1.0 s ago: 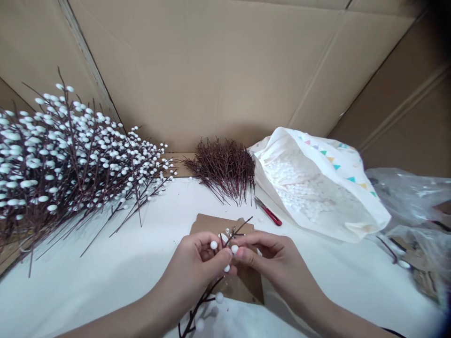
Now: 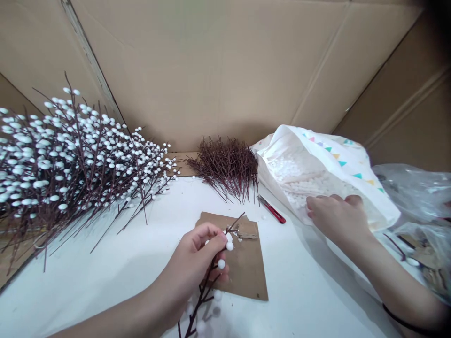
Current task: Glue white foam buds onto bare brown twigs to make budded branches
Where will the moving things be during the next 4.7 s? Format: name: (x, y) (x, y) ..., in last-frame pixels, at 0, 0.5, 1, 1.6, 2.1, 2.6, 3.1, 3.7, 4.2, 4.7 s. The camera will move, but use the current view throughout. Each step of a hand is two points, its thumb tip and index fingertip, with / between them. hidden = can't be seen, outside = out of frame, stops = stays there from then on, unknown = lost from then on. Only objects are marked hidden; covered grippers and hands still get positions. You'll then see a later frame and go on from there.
brown twig with white buds: (203, 289) (203, 292) (206, 300) (195, 309) (192, 309) (189, 313) (192, 311) (197, 285) (197, 282) (196, 279)
white foam bud: hidden hidden (244, 232) (235, 245) (235, 246) (233, 250) (230, 249) hidden hidden hidden
left hand: (229, 233)/(222, 248) (225, 231)/(220, 247) (236, 243)/(232, 251) (231, 252)/(229, 268) (228, 257)/(228, 271) (225, 262)/(226, 275) (230, 256)/(229, 272) (227, 233)/(223, 242) (227, 231)/(221, 237) (225, 229)/(221, 238)
right hand: (316, 209)/(316, 218) (313, 201)/(308, 208) (243, 231)/(241, 237) (233, 241)/(235, 249) (234, 243)/(235, 250) (230, 250)/(233, 256) (225, 251)/(227, 256) (299, 207)/(300, 219) (305, 203)/(304, 212) (303, 199)/(299, 208)

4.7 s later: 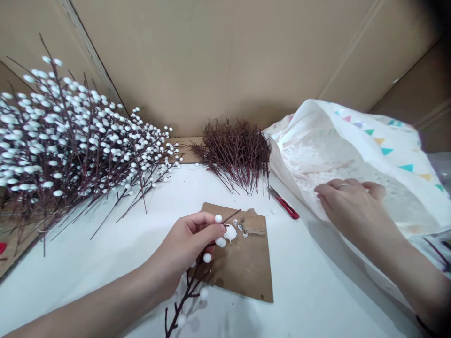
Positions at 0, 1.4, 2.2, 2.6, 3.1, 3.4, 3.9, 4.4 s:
brown twig with white buds: (191, 282) (198, 284) (196, 292) (196, 291) (194, 290) (194, 291) (179, 274) (181, 274)
white foam bud: hidden (237, 231) (235, 235) (235, 241) (236, 243) (235, 240) hidden hidden
left hand: (227, 226)/(222, 235) (235, 233)/(228, 247) (240, 240)/(228, 248) (241, 241)/(232, 251) (244, 247)/(233, 252) (239, 239)/(230, 249) (213, 219)/(208, 221) (215, 210)/(209, 216)
right hand: (324, 192)/(317, 203) (238, 230)/(238, 234) (236, 235)/(236, 237) (236, 239)/(233, 243) (238, 240)/(234, 245) (236, 245)/(234, 239) (299, 234)/(290, 234) (298, 229)/(293, 227)

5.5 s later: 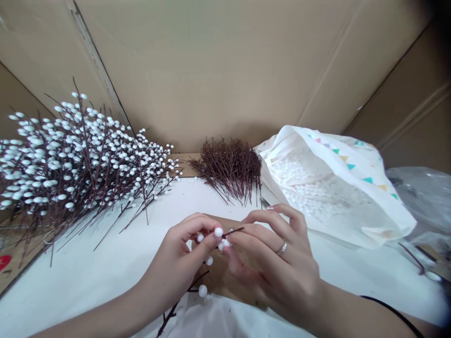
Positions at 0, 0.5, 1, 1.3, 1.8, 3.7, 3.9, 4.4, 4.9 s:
brown twig with white buds: (191, 284) (193, 281) (189, 285) (188, 285) (182, 278) hidden hidden hidden hidden
left hand: (221, 232)/(227, 241) (222, 232)/(227, 245) (218, 230)/(223, 242) (220, 230)/(223, 242) (218, 224)/(216, 233) (85, 133)/(91, 127) (214, 180)/(211, 176) (225, 180)/(221, 178) unknown
right hand: (234, 242)/(233, 246) (236, 240)/(234, 248) (230, 234)/(230, 237) (234, 238)/(230, 240) (226, 234)/(227, 225) (291, 220)/(293, 219) (297, 220)/(299, 221) (298, 222)/(300, 223) (304, 223)/(305, 222)

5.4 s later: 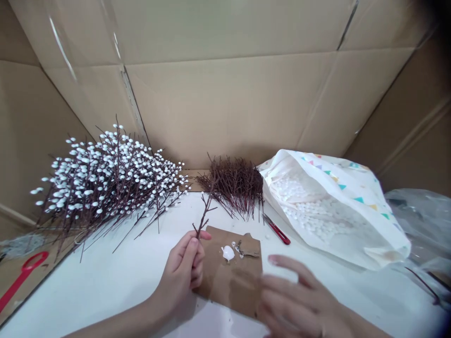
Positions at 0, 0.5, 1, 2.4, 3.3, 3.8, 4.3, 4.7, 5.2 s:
bare brown twig: (204, 214) (227, 224) (237, 225) (242, 230) (243, 231) (245, 232) (235, 230) (229, 228) (231, 229)
left hand: (199, 236)/(207, 239) (207, 261)/(217, 267) (207, 266)/(219, 269) (207, 270)/(219, 268) (209, 270)/(221, 269) (210, 271)/(221, 275) (209, 264)/(219, 272) (208, 258)/(215, 274) (209, 262)/(212, 280)
right hand: (270, 318)/(258, 312) (223, 328)/(233, 329) (237, 304)/(234, 322) (232, 299)/(229, 312) (231, 289)/(235, 308) (220, 302)/(234, 316) (235, 289)/(233, 305) (234, 294)/(239, 320) (228, 294)/(241, 324)

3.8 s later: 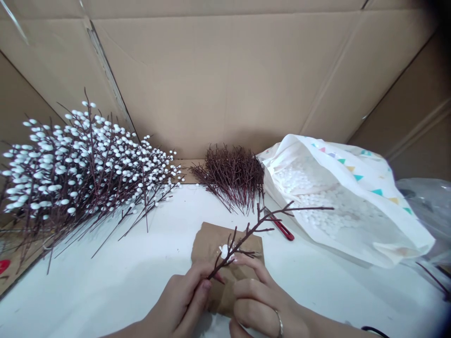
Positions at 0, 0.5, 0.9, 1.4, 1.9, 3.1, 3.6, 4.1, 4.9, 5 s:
bare brown twig: (248, 234) (236, 230) (229, 228) (231, 230) (231, 229) (225, 228) (228, 228) (227, 228) (236, 233) (236, 234)
left hand: (207, 283)/(221, 288) (205, 275)/(218, 283) (204, 268)/(213, 285) (205, 274)/(210, 295) (206, 275)/(210, 295) (204, 268)/(205, 291) (202, 266)/(209, 286) (202, 264)/(215, 272) (205, 269)/(214, 284) (205, 270)/(214, 285)
right hand: (219, 319)/(236, 334) (240, 312)/(236, 330) (238, 319)/outside (230, 316)/outside (231, 318)/outside (231, 306)/(231, 318) (230, 309)/(234, 318) (243, 325)/(239, 334) (377, 316)/(299, 333) (381, 316)/(301, 331)

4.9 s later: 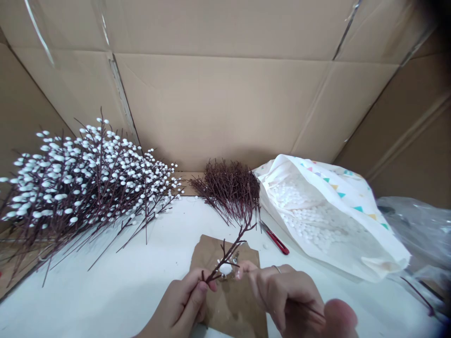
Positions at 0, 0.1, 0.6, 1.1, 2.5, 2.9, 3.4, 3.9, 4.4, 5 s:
bare brown twig: (235, 245) (235, 245) (239, 248) (247, 255) (218, 241) (234, 251) (237, 255) (240, 261) stops
left hand: (206, 279)/(213, 296) (206, 280)/(214, 298) (207, 282)/(215, 301) (209, 286)/(215, 306) (203, 274)/(209, 288) (211, 294)/(215, 316) unknown
right hand: (348, 308)/(292, 336) (351, 308)/(294, 334) (353, 302)/(297, 332) (383, 324)/outside (294, 224)/(303, 270) (281, 227)/(296, 277) (267, 238)/(284, 281) (261, 240)/(281, 280) stops

